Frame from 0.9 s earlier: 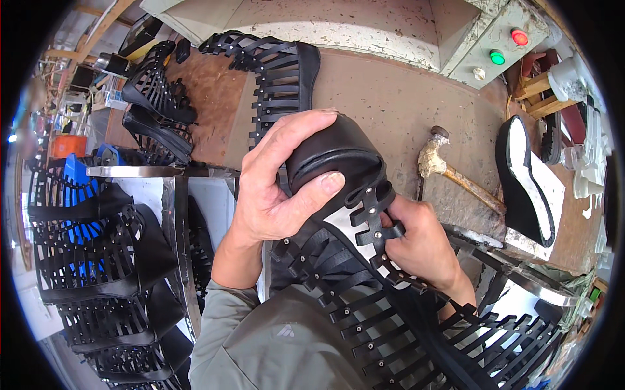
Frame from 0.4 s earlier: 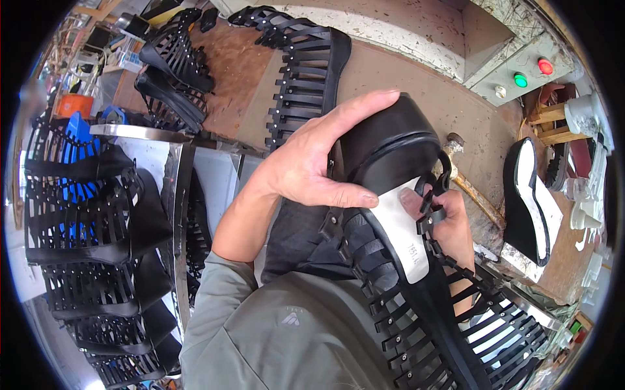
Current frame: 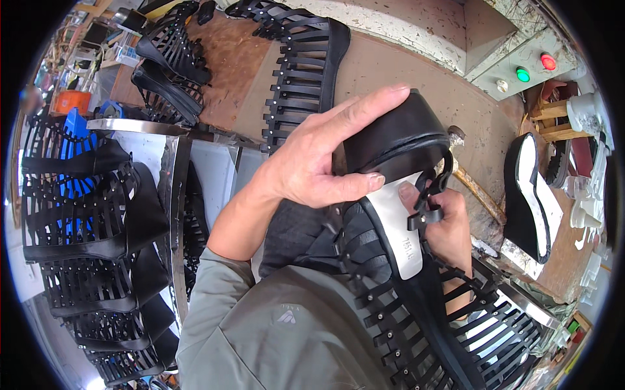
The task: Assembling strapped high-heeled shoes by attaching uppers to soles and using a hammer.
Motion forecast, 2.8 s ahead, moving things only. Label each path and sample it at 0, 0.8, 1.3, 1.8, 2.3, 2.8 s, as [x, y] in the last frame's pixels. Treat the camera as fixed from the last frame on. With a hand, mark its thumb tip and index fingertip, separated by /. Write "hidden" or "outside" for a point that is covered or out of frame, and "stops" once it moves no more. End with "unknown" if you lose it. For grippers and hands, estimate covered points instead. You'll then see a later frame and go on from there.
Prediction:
black strapped wedge sandal boot: [410, 249] [369, 269] [432, 259] [440, 178] [361, 372] [350, 378]
left hand: [379, 193]/[396, 94] [375, 190]/[367, 133] [316, 147]/[295, 112] [305, 261]/[292, 235] [309, 353]/[346, 261] [304, 335]/[318, 287]
right hand: [406, 203]/[407, 202] [371, 237]/[377, 208] [458, 235]/[427, 225] [462, 182]/[460, 173] [358, 363]/[357, 333] [331, 380]/[320, 337]

